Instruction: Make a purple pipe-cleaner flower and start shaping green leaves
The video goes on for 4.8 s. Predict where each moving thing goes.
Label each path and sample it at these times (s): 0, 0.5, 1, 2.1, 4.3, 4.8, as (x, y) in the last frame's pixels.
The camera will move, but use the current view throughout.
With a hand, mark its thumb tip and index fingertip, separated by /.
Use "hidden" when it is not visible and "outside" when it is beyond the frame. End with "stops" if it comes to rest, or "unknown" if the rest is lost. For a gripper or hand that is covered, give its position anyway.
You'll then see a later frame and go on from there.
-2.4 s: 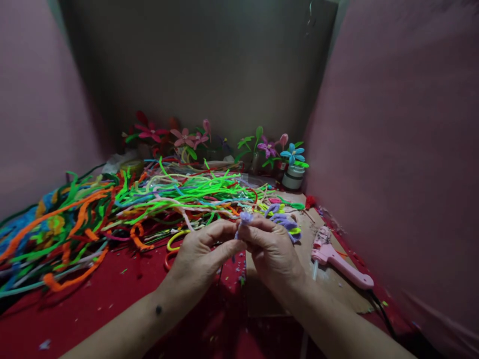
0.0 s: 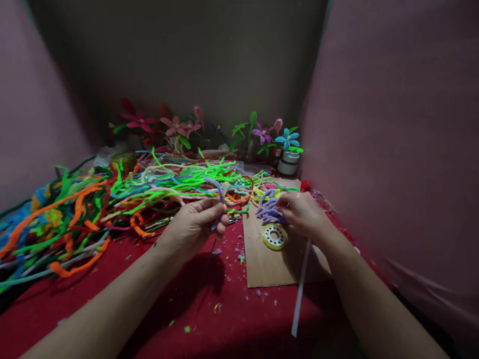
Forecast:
purple pipe-cleaner flower on wire stem: (221, 197) (225, 201) (246, 220) (226, 202) (220, 197) (220, 196)
pink hot glue gun: (328, 235) (328, 235) (328, 235) (329, 225) (280, 244) (299, 234)
purple pipe-cleaner petal: hidden (266, 199) (264, 205) (249, 205) (238, 198) (238, 198)
left hand: (227, 209)/(224, 210) (235, 213)/(237, 212) (253, 236)/(258, 236) (235, 216)/(231, 214) (229, 209)/(229, 210) (229, 210)/(228, 211)
right hand: (280, 206)/(276, 211) (275, 203)/(266, 200) (270, 230)/(257, 221) (321, 244)/(317, 230) (269, 267)/(268, 258) unknown

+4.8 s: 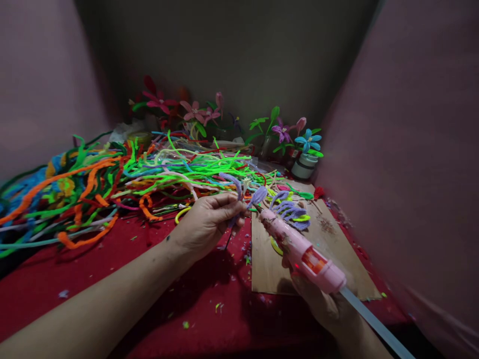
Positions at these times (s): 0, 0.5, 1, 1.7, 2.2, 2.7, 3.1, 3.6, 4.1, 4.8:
purple pipe-cleaner flower on wire stem: (239, 190) (236, 188) (237, 191) (249, 204) (248, 204) (253, 212) (255, 214) (256, 219) (256, 228) (268, 209)
pink hot glue gun: (318, 245) (328, 239) (335, 235) (343, 242) stops
purple pipe-cleaner petal: (257, 195) (258, 191) (260, 194) (274, 210) (282, 207) (278, 208) (276, 210) (278, 217) (283, 233) (284, 219)
left hand: (247, 206)/(245, 207) (243, 202)/(238, 201) (241, 205)/(242, 201) (259, 222)/(255, 220) (259, 218)/(256, 220) (260, 222)/(255, 234) (259, 225)/(254, 235) (260, 232)/(257, 238) (263, 246)/(258, 251) (263, 232)/(266, 233)

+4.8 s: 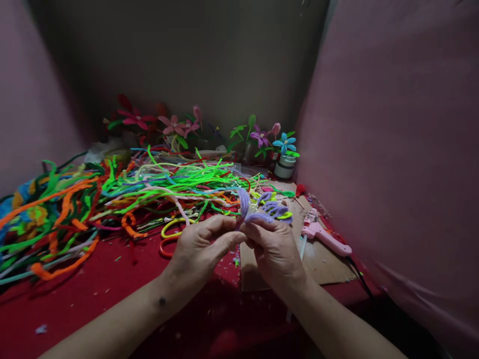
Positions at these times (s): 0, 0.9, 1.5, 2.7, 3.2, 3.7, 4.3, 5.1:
purple pipe-cleaner flower on wire stem: (245, 211) (242, 210) (216, 194) (222, 203) (232, 212) (243, 226) (227, 206) (190, 179)
pink hot glue gun: (320, 232) (320, 232) (320, 232) (320, 232) (320, 232) (320, 232) (315, 229) (259, 191)
purple pipe-cleaner petal: (260, 218) (241, 211) (211, 181) (214, 190) (223, 200) (232, 213) (213, 197) hidden
purple pipe-cleaner petal: hidden hidden hidden (260, 204) (260, 205) (269, 226) (252, 202) (210, 174)
left hand: (242, 233)/(246, 233) (243, 227)/(242, 241) (224, 207)/(219, 213) (227, 217)/(228, 217) (241, 225)/(237, 231) (248, 239)/(251, 244) (235, 220)/(232, 220) (201, 189)/(198, 199)
right hand: (241, 225)/(244, 229) (241, 225)/(237, 220) (287, 205)/(280, 206) (263, 214)/(257, 219) (266, 220)/(259, 224) (270, 225)/(272, 224) (323, 239)/(319, 223) (256, 206)/(248, 209)

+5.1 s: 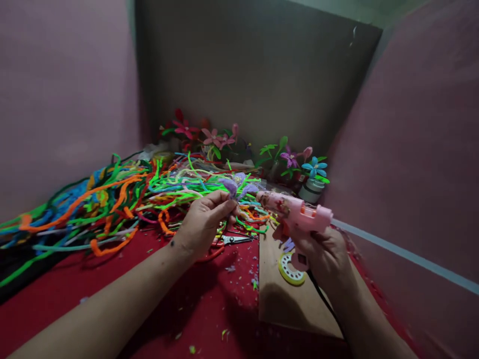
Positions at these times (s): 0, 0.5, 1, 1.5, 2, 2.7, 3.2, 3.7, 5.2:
purple pipe-cleaner flower on wire stem: (232, 190) (241, 197) (243, 199) (244, 199) (244, 199) (245, 200) (244, 198) (244, 198) (264, 223)
pink hot glue gun: (299, 214) (295, 223) (296, 224) (297, 227) (298, 227) (299, 228) (298, 228) hidden (366, 281)
purple pipe-cleaner petal: (250, 188) (255, 197) (255, 198) (255, 201) (255, 200) (256, 201) (255, 199) (259, 198) (302, 219)
left hand: (240, 201)/(235, 210) (245, 208)/(241, 216) (246, 210)/(242, 217) (247, 211)/(244, 217) (247, 210)/(244, 218) (247, 210)/(242, 217) (246, 209)/(243, 217) (248, 211)/(243, 218) (268, 237)/(269, 240)
right hand: (292, 229)/(281, 230) (283, 234)/(275, 227) (287, 237)/(280, 235) (285, 241)/(283, 246) (286, 241)/(285, 250) (286, 243)/(286, 251) (287, 246)/(285, 254) unknown

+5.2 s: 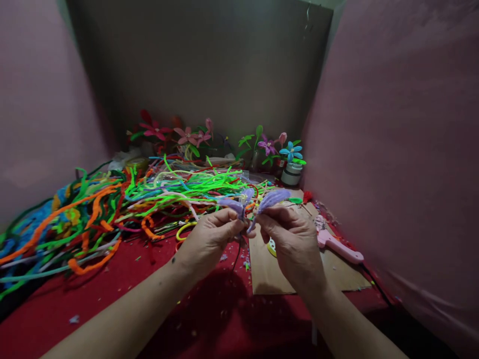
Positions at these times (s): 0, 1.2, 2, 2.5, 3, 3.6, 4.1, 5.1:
purple pipe-cleaner flower on wire stem: (241, 209) (242, 215) (245, 229) (245, 219) (247, 214) (257, 216) (256, 218) (225, 195)
purple pipe-cleaner petal: (229, 203) (232, 217) (234, 232) hidden hidden hidden hidden hidden
purple pipe-cleaner petal: (272, 199) (259, 207) (264, 222) (263, 221) (269, 218) (279, 212) (281, 215) (241, 181)
left hand: (246, 221)/(248, 224) (245, 227)/(244, 229) (251, 247)/(255, 246) (245, 232)/(246, 241) (247, 231)/(245, 237) (256, 231)/(266, 242) (255, 237)/(255, 250) (230, 204)/(230, 212)
right hand: (255, 217)/(257, 219) (245, 223)/(246, 224) (250, 244)/(252, 239) (240, 240)/(247, 228) (242, 223)/(242, 217) (253, 229)/(253, 231) (255, 232)/(255, 244) (295, 211)/(289, 207)

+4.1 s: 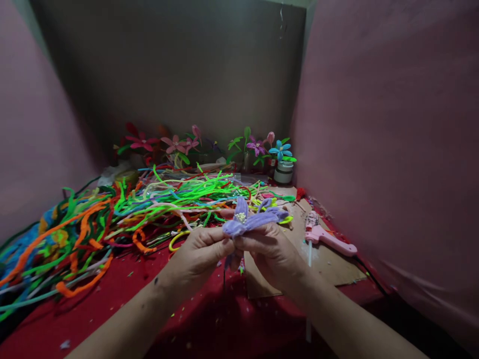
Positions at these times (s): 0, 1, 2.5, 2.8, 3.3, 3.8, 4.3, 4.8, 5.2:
purple pipe-cleaner flower on wire stem: (239, 224) (209, 203) (231, 216) (243, 224) (250, 230) (250, 233) (246, 230) stops
purple pipe-cleaner petal: (264, 218) (225, 187) (245, 203) (261, 212) (269, 218) (267, 218) (264, 216) stops
purple pipe-cleaner petal: hidden hidden (273, 208) (257, 226) (266, 237) (268, 231) (274, 222) (269, 226) (270, 228)
left hand: (240, 243)/(241, 256) (214, 212)/(215, 220) (238, 229)/(242, 233) (250, 237)/(252, 249) (252, 242)/(258, 255) (251, 248)/(255, 258) (249, 245)/(251, 256) (245, 240)/(249, 246) (247, 240)/(249, 248)
right hand: (237, 238)/(237, 251) (287, 210)/(281, 207) (274, 199)/(279, 196) (260, 211)/(261, 206) (269, 214)/(268, 213) (279, 216)/(272, 217) (286, 213)/(280, 212) (273, 213)/(275, 221) (270, 222)/(268, 224)

